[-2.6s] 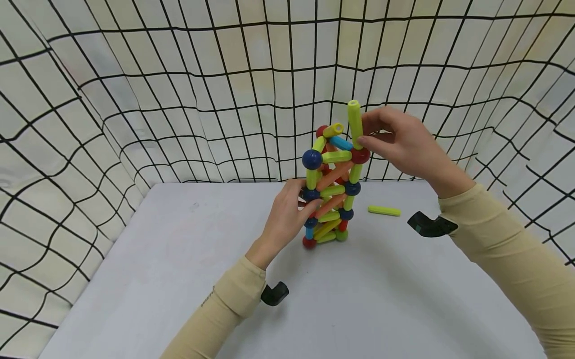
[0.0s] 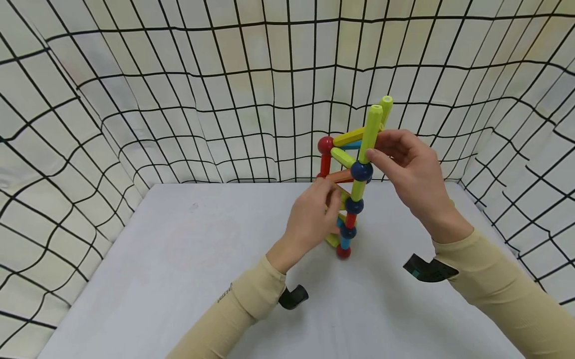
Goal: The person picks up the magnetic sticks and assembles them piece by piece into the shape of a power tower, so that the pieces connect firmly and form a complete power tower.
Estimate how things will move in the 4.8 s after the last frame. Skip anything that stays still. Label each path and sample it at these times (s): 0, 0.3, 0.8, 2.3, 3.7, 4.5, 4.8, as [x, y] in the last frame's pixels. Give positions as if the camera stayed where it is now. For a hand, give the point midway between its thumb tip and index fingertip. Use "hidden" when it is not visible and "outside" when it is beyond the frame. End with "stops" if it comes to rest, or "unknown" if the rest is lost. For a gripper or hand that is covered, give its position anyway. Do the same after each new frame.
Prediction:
lime green magnetic stick: [370, 134] [371, 134] [370, 134] [328, 130] stops
yellow magnetic stick: [351, 137] [352, 136] [350, 119] [342, 107] [342, 107] [342, 107] hidden
green magnetic ball: [449, 204] [449, 204] [449, 204] [449, 204] [381, 87] [355, 96] [351, 98]
left hand: [328, 191] [328, 144] [331, 133] [344, 196] [309, 191] stops
right hand: [359, 146] [359, 147] [359, 147] [446, 172] [371, 89] [341, 94] [339, 95]

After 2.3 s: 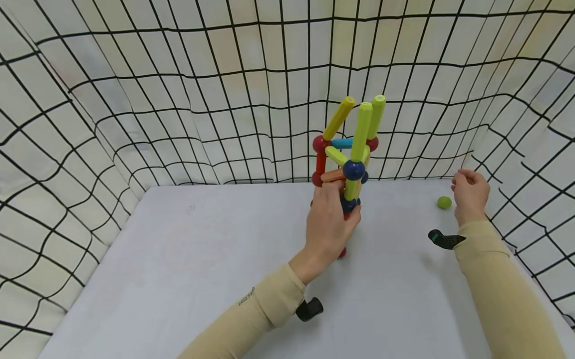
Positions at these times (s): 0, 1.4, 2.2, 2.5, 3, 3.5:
green magnetic ball: [444, 202] [373, 86] [347, 96] [343, 98] [338, 94] hidden
left hand: [340, 196] [305, 191] stops
right hand: [442, 170] [364, 88] [334, 94] [332, 95] [325, 90] unknown

